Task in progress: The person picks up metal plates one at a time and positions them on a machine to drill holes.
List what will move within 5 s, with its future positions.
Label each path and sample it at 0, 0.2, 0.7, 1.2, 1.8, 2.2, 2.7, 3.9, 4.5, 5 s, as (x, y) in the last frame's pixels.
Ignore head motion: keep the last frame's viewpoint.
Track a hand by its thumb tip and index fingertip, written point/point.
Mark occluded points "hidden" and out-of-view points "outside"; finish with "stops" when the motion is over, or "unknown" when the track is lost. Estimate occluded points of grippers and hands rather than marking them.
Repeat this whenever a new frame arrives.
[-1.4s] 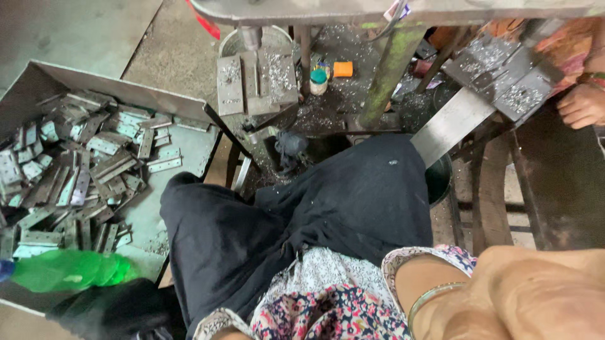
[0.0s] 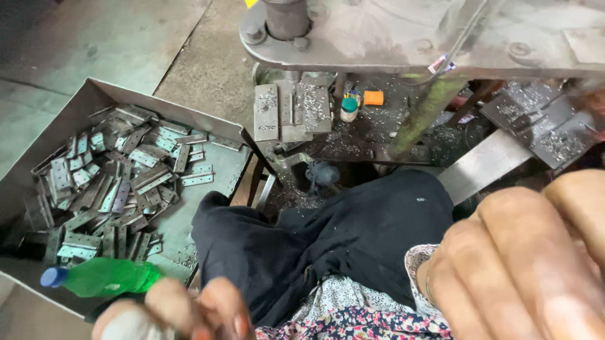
metal hinge plate: (198, 175) (198, 175) (198, 175) (199, 168) (220, 194) (214, 201) stops
metal hinge plate: (292, 108) (292, 108) (292, 108) (292, 108) (292, 108) (292, 108) (291, 106) (284, 95) (286, 95) (283, 126)
bent metal lever with cloth-wrapped handle: (319, 172) (319, 172) (319, 172) (312, 165) (308, 157) (309, 160) (314, 167) (321, 197) (322, 201) (319, 183)
left hand: (207, 330)/(129, 291) (177, 239)/(119, 210) (209, 196)/(194, 186) (218, 180)/(219, 169) (222, 197)/(212, 182) (212, 182)/(204, 170) (297, 135)/(296, 132) (293, 125)/(293, 124) (294, 123)/(293, 124) (290, 160)/(290, 153)
right hand: (579, 290)/(529, 266) (500, 228)/(467, 216) (314, 185)/(309, 172) (317, 182)/(316, 165) (312, 171)/(311, 160) (313, 176)/(314, 159) (312, 181)/(323, 161) (320, 214)/(328, 193) (322, 219)/(330, 197) (322, 201)/(329, 182)

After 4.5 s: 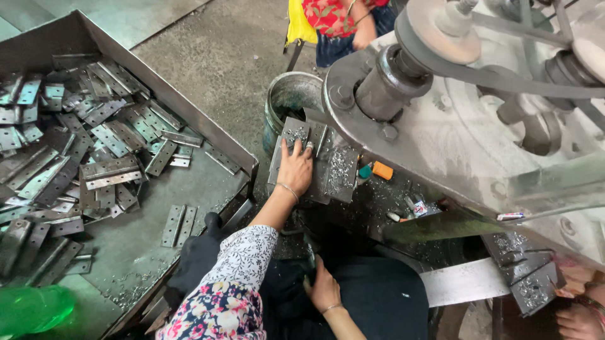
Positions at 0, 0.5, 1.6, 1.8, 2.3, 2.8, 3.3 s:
metal hinge plate: (320, 142) (314, 184) (312, 175) (313, 167) (313, 164) (316, 155) (315, 149)
bent metal lever with cloth-wrapped handle: (311, 258) (322, 248) (319, 246) (320, 245) (314, 263) stops
left hand: (309, 164)/(305, 162) (297, 212)/(299, 202) (296, 180)/(300, 167) (303, 193)/(302, 187) (307, 193)/(303, 187) (308, 181)/(304, 178) (306, 175)/(302, 171)
right hand: (306, 277)/(319, 253) (318, 267)/(329, 244) (318, 205)/(316, 192) (320, 221)/(321, 206) (307, 278)/(319, 256) stops

